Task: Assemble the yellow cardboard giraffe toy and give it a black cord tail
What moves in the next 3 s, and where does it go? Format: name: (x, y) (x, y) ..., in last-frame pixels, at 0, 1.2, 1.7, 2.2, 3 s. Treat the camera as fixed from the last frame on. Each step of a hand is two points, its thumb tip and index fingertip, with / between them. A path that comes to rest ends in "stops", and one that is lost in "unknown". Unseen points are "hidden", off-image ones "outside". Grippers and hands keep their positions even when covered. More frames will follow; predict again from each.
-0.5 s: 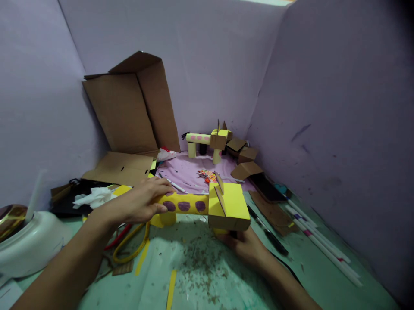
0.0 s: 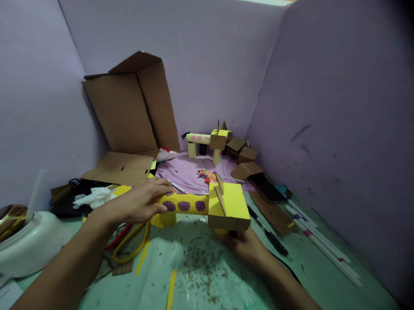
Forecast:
yellow cardboard giraffe with purple spots: (202, 206) (204, 207) (221, 163) (231, 138) (253, 127)
colorful floral hot glue gun: (206, 176) (206, 176) (206, 176) (213, 175) (234, 168)
left hand: (169, 206)/(178, 196) (173, 209)/(175, 178) (164, 176)/(166, 172) (210, 181)/(212, 178) (234, 192)/(231, 194)
right hand: (219, 234)/(212, 220) (219, 233)/(213, 222) (225, 196)/(229, 186) (231, 166)/(235, 158) (253, 160)/(259, 153)

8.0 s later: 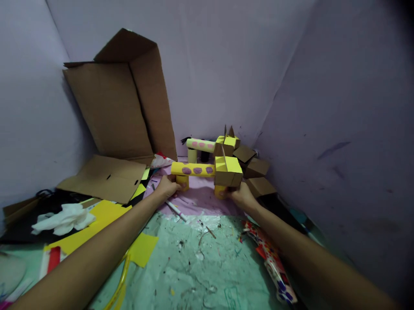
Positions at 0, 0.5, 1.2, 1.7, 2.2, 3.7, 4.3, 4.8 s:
yellow cardboard giraffe with purple spots: (208, 171) (210, 159) (179, 239) (181, 236) (189, 242) (195, 294) (198, 309) outside
left hand: (185, 180)/(184, 182) (182, 181)/(180, 175) (118, 299)/(130, 249) (119, 291)/(122, 247) (118, 304)/(128, 254) (195, 248)/(184, 213) (184, 249)/(180, 219) (183, 257)/(177, 225)
right hand: (221, 192)/(224, 187) (224, 189)/(224, 179) outside/(224, 281) (277, 281)/(287, 284) (297, 269)/(298, 239) outside/(188, 234) (220, 299)/(221, 232) (211, 296)/(213, 234)

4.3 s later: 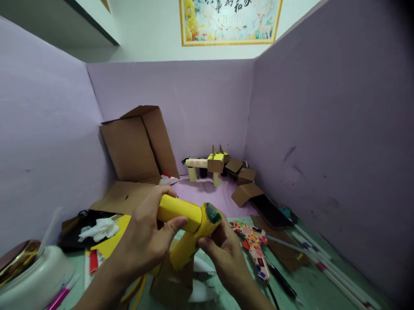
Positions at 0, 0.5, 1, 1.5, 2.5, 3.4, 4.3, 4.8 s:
yellow cardboard giraffe with purple spots: (188, 240) (186, 242) (187, 229) (194, 230) (177, 209) (178, 206) (162, 193) (153, 189)
left hand: (179, 212)/(177, 198) (178, 214)/(175, 200) (182, 217)/(179, 202) (191, 223)/(190, 209) (174, 206)/(177, 198) (177, 206)/(176, 183) (170, 208)/(179, 200) (171, 220)/(178, 225)
right hand: (199, 237)/(202, 209) (195, 238)/(198, 211) (220, 229)/(225, 197) (221, 244)/(217, 194) (201, 222)/(193, 184) (203, 221)/(193, 185) (192, 204)/(197, 191) (189, 199)/(191, 201)

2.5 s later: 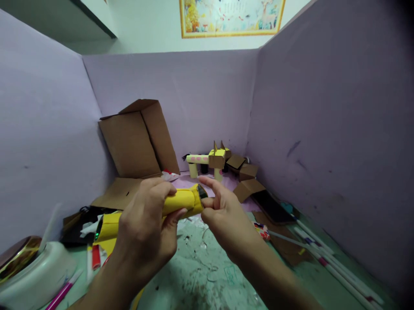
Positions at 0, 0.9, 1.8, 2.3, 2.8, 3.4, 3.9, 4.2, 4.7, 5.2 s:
yellow cardboard giraffe with purple spots: (178, 205) (180, 202) (162, 189) (153, 184) (160, 172) (180, 162) (164, 159) (162, 157) (166, 165) (166, 166)
left hand: (175, 202)/(178, 193) (178, 202)/(177, 178) (171, 204)/(180, 196) (172, 217)/(180, 221) (176, 214)/(180, 225) (199, 217)/(191, 186) (185, 212)/(185, 185) (180, 211)/(181, 183) (179, 213)/(184, 192) (181, 215)/(184, 196)
right hand: (203, 218)/(194, 180) (205, 217)/(195, 180) (194, 200)/(198, 186) (190, 195)/(192, 196) (193, 184)/(190, 201) (206, 192)/(199, 203) (182, 213)/(176, 196) (177, 218)/(178, 182) (166, 238)/(173, 188) (167, 238)/(177, 192)

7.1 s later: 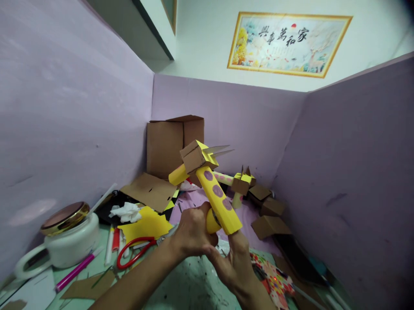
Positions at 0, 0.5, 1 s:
yellow cardboard giraffe with purple spots: (208, 181) (205, 183) (200, 191)
right hand: (202, 247)/(217, 206) (202, 243)/(214, 207) (201, 240)/(206, 212)

